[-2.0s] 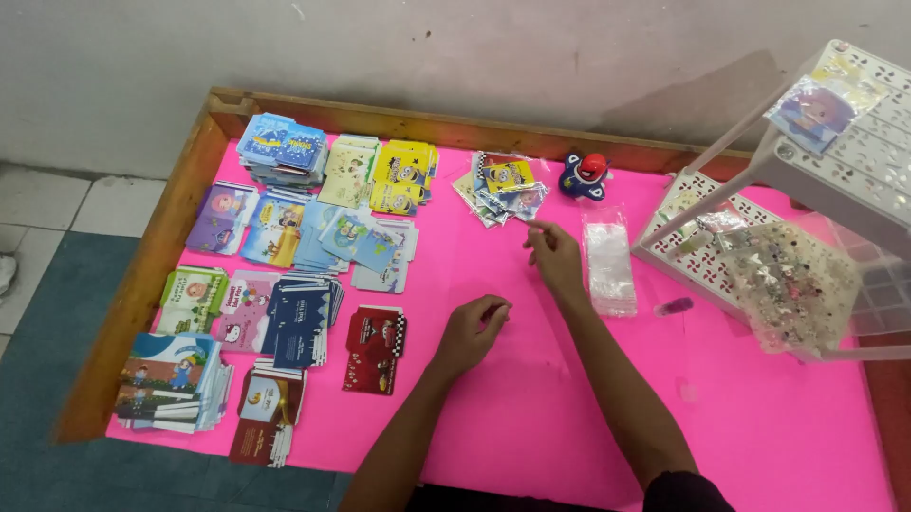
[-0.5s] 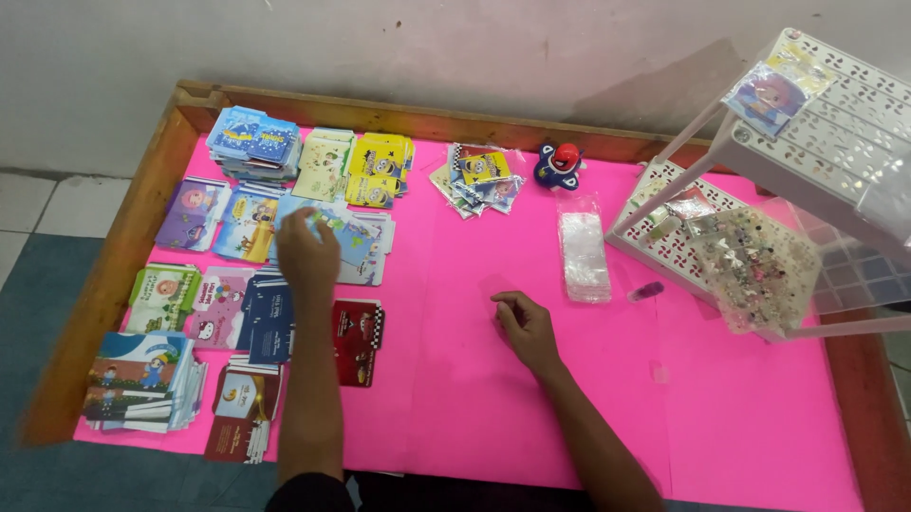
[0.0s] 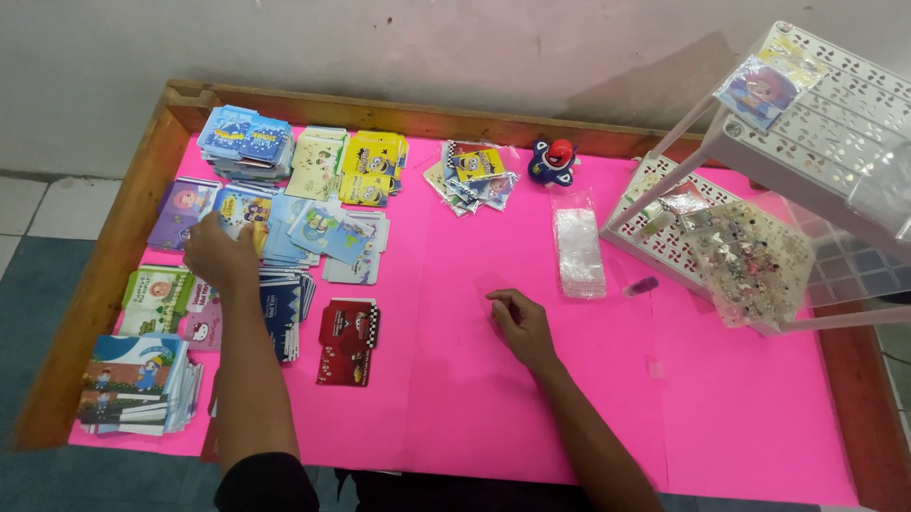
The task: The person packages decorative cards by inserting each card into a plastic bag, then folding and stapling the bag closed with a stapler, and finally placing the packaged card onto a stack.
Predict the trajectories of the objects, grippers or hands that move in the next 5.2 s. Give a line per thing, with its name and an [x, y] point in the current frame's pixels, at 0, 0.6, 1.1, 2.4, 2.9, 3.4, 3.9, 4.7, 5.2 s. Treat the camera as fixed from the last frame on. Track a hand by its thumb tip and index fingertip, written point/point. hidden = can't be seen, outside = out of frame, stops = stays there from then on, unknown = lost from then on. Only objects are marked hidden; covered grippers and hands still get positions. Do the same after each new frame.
blue and yellow cartoon card: [245, 216] [237, 219] [399, 203] [495, 289] [494, 290] [492, 291] [489, 290] [500, 293] [502, 296]
left hand: [246, 229]/[216, 217] [223, 236]/[211, 234] [387, 229]/[384, 230] [486, 324]/[483, 322] [482, 325]/[485, 315] [472, 323]/[478, 318] [493, 327]/[492, 322] [470, 314]/[479, 313] [467, 318]/[476, 315]
right hand: [498, 306]/[486, 302] [500, 306]/[490, 301] [503, 304]/[503, 278] [500, 324]/[501, 320] [497, 324]/[498, 315] [511, 329]/[501, 313] [524, 327]/[501, 305] [500, 327]/[500, 321] [500, 326]/[498, 321]

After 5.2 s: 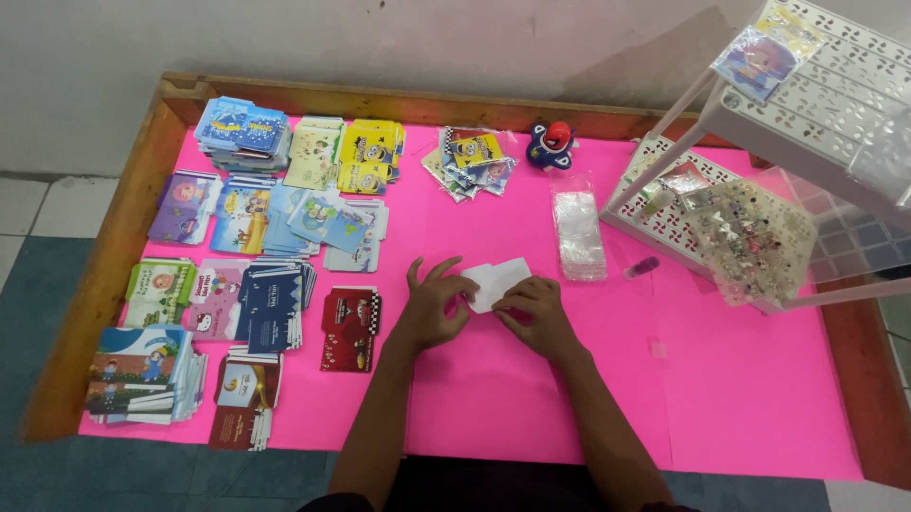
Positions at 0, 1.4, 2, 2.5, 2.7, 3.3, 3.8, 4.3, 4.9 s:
left hand: [462, 305]/[471, 302] [482, 309]/[476, 294] [480, 311]/[477, 275] [478, 311]/[472, 266] [458, 288]/[458, 276] [474, 304]/[471, 287] [481, 311]/[471, 287] stops
right hand: [496, 312]/[494, 308] [495, 313]/[493, 303] [484, 310]/[487, 284] [510, 318]/[494, 297] [505, 313]/[491, 302] [500, 314]/[489, 298] [514, 293]/[512, 277] [512, 289]/[510, 277] [519, 291]/[538, 262]

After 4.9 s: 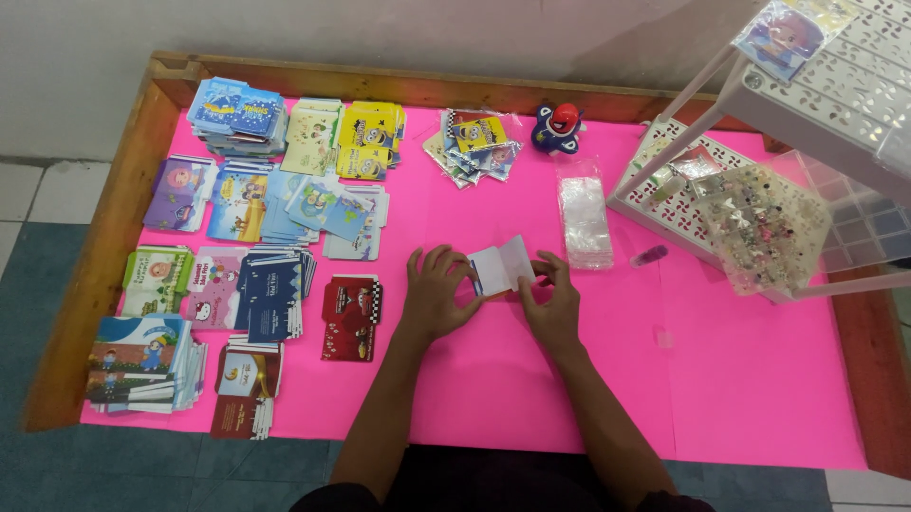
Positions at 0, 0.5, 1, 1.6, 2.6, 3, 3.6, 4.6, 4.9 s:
blue and yellow cartoon card: [500, 267] [490, 270] [490, 270] [490, 270] [492, 272] [492, 273] [491, 271] [486, 277] [484, 288]
left hand: [483, 299]/[472, 281] [481, 295]/[474, 286] [476, 287]/[475, 275] [479, 289]/[475, 277] [487, 297]/[473, 277] [488, 297]/[474, 277] [484, 298]/[475, 278] [473, 280]/[474, 252] [475, 279]/[473, 270]
right hand: [521, 280]/[541, 251] [489, 301]/[484, 281] [492, 299]/[481, 283] [493, 296]/[484, 286] [513, 289]/[513, 280] [513, 291]/[507, 265] [515, 292]/[503, 255] [505, 286]/[503, 280] [508, 279]/[506, 263]

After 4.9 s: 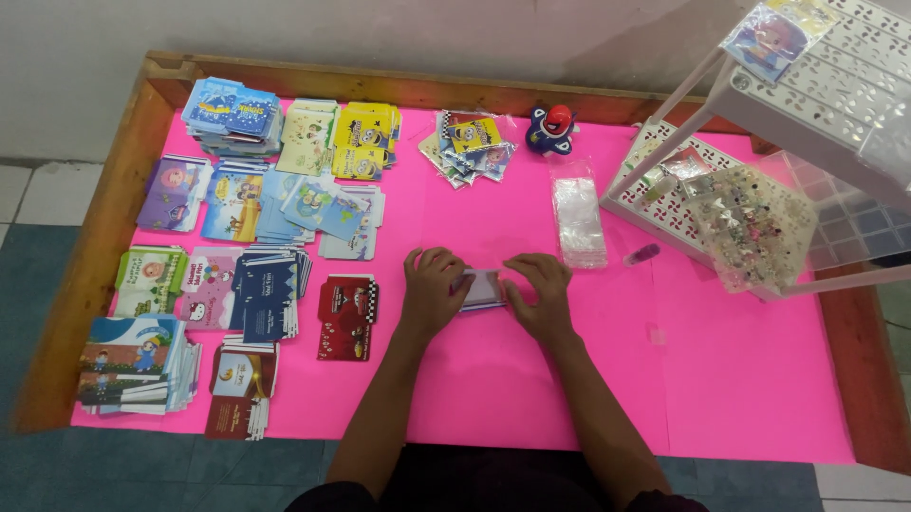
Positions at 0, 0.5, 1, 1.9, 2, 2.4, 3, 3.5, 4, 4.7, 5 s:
purple glue stick: [641, 255] [648, 259] [538, 273] [508, 296] [512, 295] [497, 307] [514, 297] [512, 289] [512, 299] [534, 289] [613, 252]
left hand: [471, 280]/[469, 271] [468, 280]/[468, 264] [460, 271]/[456, 264] [459, 272]/[458, 266] [459, 272]/[458, 267] [460, 272]/[459, 266] [462, 272]/[464, 269] [463, 272]/[464, 270] [461, 272]/[459, 267] [460, 274]/[462, 264] [494, 301]/[489, 274]
right hand: [504, 279]/[502, 264] [630, 257]/[654, 248] [528, 287]/[543, 251] [499, 304]/[505, 284] [503, 302]/[509, 283] [486, 312]/[490, 293] [502, 303]/[506, 286] [499, 293]/[503, 278] [501, 305]/[506, 288] [523, 293]/[526, 269] [612, 262]/[622, 239]

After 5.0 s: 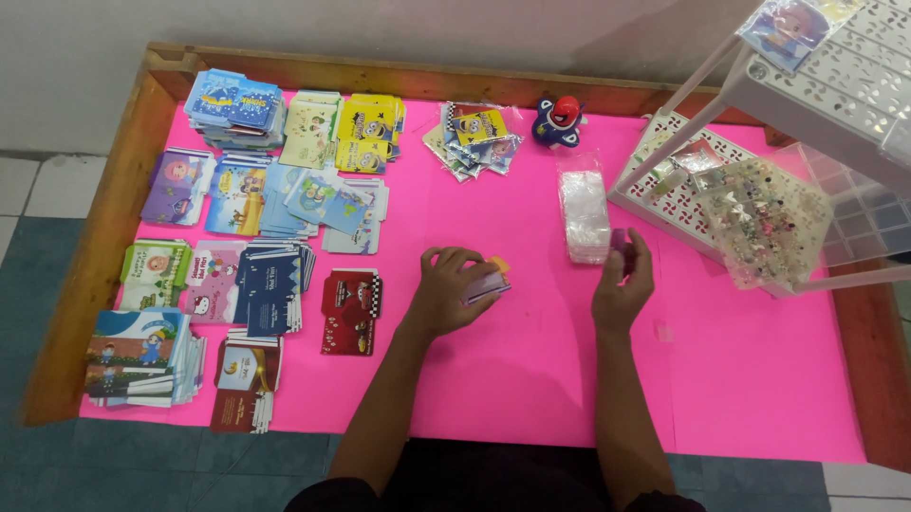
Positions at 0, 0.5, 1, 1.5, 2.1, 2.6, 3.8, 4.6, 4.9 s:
blue and yellow cartoon card: [485, 280] [490, 281] [489, 282] [485, 284] [481, 284] [497, 266] [495, 279] [496, 281] [505, 296]
purple glue stick: [619, 245] [658, 250] [645, 251] stops
clear plastic bag: hidden hidden hidden hidden hidden hidden hidden [585, 223] [554, 259]
left hand: [498, 295]/[493, 269] [497, 296]/[492, 289] [494, 293]/[495, 281] [489, 294]/[494, 276] [471, 294]/[473, 279] [482, 278]/[476, 275] [499, 286]/[482, 297] [494, 289]/[478, 296] [503, 302]/[496, 303]
right hand: [618, 255]/[629, 232] [641, 254]/[658, 241] [628, 247]/[665, 237] [495, 288]/[492, 269] [495, 299]/[496, 270] [512, 279]/[512, 272] [514, 274]/[514, 266] [588, 264]/[588, 261] [567, 268]/[558, 269]

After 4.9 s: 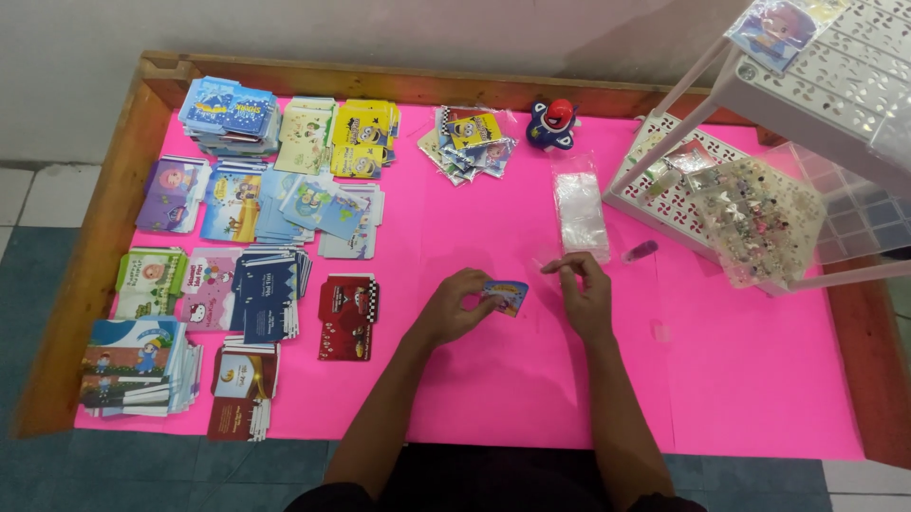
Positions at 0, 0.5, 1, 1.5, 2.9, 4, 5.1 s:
blue and yellow cartoon card: [503, 296] [505, 291] [502, 300] [489, 300] [495, 312] [507, 289] [526, 264]
clear plastic bag: [551, 259] [514, 267] [475, 250] [476, 261] [473, 268] [481, 272] [494, 292]
left hand: [500, 302]/[493, 303] [500, 298]/[500, 299] [479, 272]/[487, 259] [467, 263]/[474, 254] [489, 277]/[474, 254] [478, 270]/[481, 264] [503, 290]/[501, 283]
right hand: [564, 268]/[555, 268] [538, 276]/[533, 262] [506, 301]/[512, 298] [497, 305]/[501, 302] [501, 309]/[501, 312] [511, 291]/[511, 291] [531, 274]/[532, 273]

